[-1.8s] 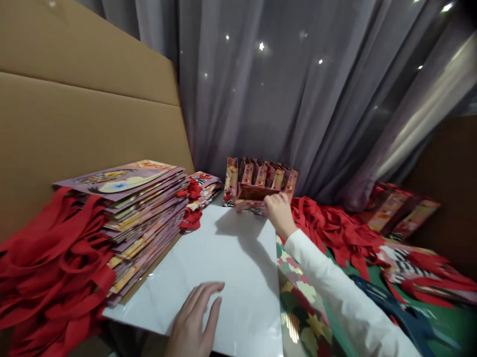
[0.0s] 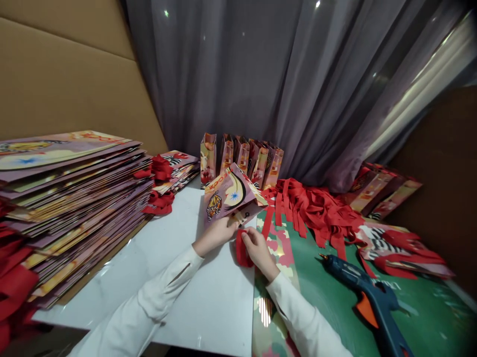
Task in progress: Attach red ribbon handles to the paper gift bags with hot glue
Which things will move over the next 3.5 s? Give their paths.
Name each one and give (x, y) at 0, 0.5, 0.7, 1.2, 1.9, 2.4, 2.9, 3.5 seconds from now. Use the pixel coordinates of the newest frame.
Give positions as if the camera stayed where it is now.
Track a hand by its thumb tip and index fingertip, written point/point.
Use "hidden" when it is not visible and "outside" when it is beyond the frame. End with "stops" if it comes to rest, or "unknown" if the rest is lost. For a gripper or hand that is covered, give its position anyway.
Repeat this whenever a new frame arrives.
left hand: (235, 221)/(235, 224) (234, 225)/(235, 226) (234, 226)/(235, 227) (235, 231)/(236, 229) (236, 232)/(242, 225) (241, 230)/(239, 231) (242, 228)/(240, 226) (243, 232)/(241, 232)

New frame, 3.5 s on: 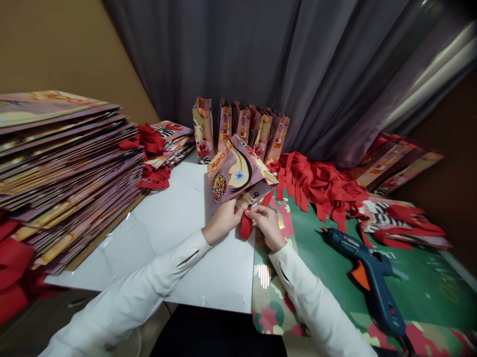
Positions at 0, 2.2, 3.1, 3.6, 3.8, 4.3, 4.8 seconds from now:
purple printed paper gift bag: (237, 174) (236, 174) (236, 169) (227, 168) (229, 169) (232, 176) (229, 177)
red ribbon handle: (246, 226) (250, 224) (248, 214) (278, 247) (307, 261) (264, 242) (256, 239)
left hand: (242, 206)/(240, 207) (241, 208)/(243, 206) (236, 207)/(238, 210) (234, 198)/(237, 198) (234, 201)/(238, 200) (239, 211)/(238, 213) (241, 205)/(238, 207)
right hand: (245, 210)/(250, 216) (246, 213)/(251, 210) (241, 218)/(242, 227) (323, 299)/(320, 302) (386, 325)/(388, 318) (266, 208)/(268, 215) (246, 206)/(247, 216)

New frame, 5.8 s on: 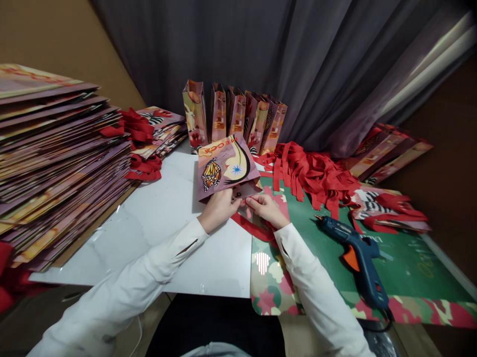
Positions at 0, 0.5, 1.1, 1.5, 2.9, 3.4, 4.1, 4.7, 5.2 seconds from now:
purple printed paper gift bag: (227, 167) (227, 167) (227, 166) (227, 165) (228, 166) (232, 168) (246, 177) (249, 175) (249, 174)
red ribbon handle: (253, 230) (254, 231) (253, 233) (251, 233) (252, 236) (253, 239) (255, 253) stops
left hand: (238, 198)/(235, 196) (244, 199)/(236, 198) (239, 197)/(233, 199) (239, 196)/(233, 198) (239, 198)/(235, 201) (241, 200)/(238, 202) (238, 205)/(241, 204) (235, 216)/(248, 213) (229, 222)/(246, 217)
right hand: (243, 198)/(246, 213) (245, 195)/(244, 211) (247, 196)/(245, 203) (247, 195)/(246, 202) (242, 197)/(245, 194) (243, 203)/(244, 211) (272, 195)/(261, 179) (275, 189)/(265, 176) (275, 192)/(274, 166)

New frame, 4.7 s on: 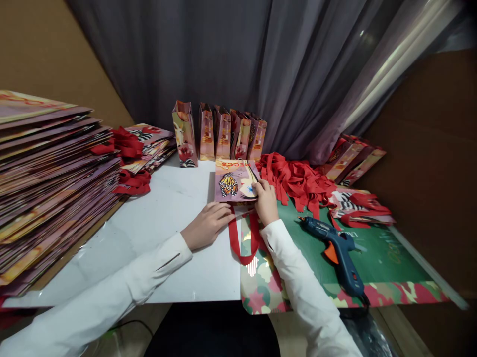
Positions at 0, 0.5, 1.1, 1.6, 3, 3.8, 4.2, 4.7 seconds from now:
red ribbon handle: (245, 257) (245, 257) (254, 233) (238, 247) (247, 264) stops
blue hot glue gun: (336, 242) (336, 242) (336, 242) (336, 242) (359, 240) (260, 212) (254, 212) (255, 212)
left hand: (224, 222)/(237, 219) (218, 229)/(235, 223) (218, 232)/(237, 222) (216, 234)/(237, 221) (214, 230)/(237, 221) (212, 231)/(237, 220) stops
right hand: (260, 195)/(251, 184) (260, 198)/(257, 174) (219, 260)/(226, 237) (239, 249)/(240, 226) (344, 263)/(331, 259) (269, 228)/(265, 222) (266, 227)/(259, 222) (267, 226)/(259, 221)

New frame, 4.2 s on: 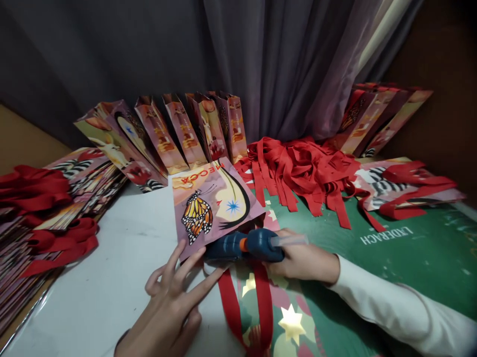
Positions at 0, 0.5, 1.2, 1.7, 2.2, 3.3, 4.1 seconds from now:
purple printed paper gift bag: (215, 206) (215, 206) (217, 210) (213, 206) (207, 210) (206, 214) (211, 207)
blue hot glue gun: (250, 246) (251, 244) (271, 236) (276, 232) (268, 238) (320, 255) (255, 240)
left hand: (188, 301)/(224, 269) (185, 303)/(223, 270) (189, 303)/(224, 269) (192, 310)/(224, 272) (195, 314)/(222, 276) (197, 316)/(226, 276) (191, 311)/(225, 280)
right hand: (272, 267)/(260, 261) (274, 264)/(260, 258) (292, 256)/(277, 246) (304, 248)/(293, 248) (301, 251)/(287, 245) (337, 289)/(339, 284) (272, 268)/(266, 247)

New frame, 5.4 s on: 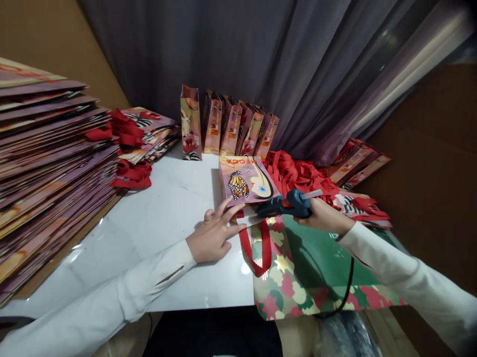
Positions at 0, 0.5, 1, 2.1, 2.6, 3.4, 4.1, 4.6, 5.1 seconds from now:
blue hot glue gun: (288, 205) (282, 206) (267, 211) (295, 220) (280, 213) (360, 257) (370, 257) stops
right hand: (297, 220)/(297, 214) (300, 216)/(302, 214) (297, 213)/(294, 210) (302, 237)/(298, 226) (297, 223)/(293, 218) (359, 262)/(359, 266) (294, 230)/(294, 217) (346, 248)/(342, 262) unknown

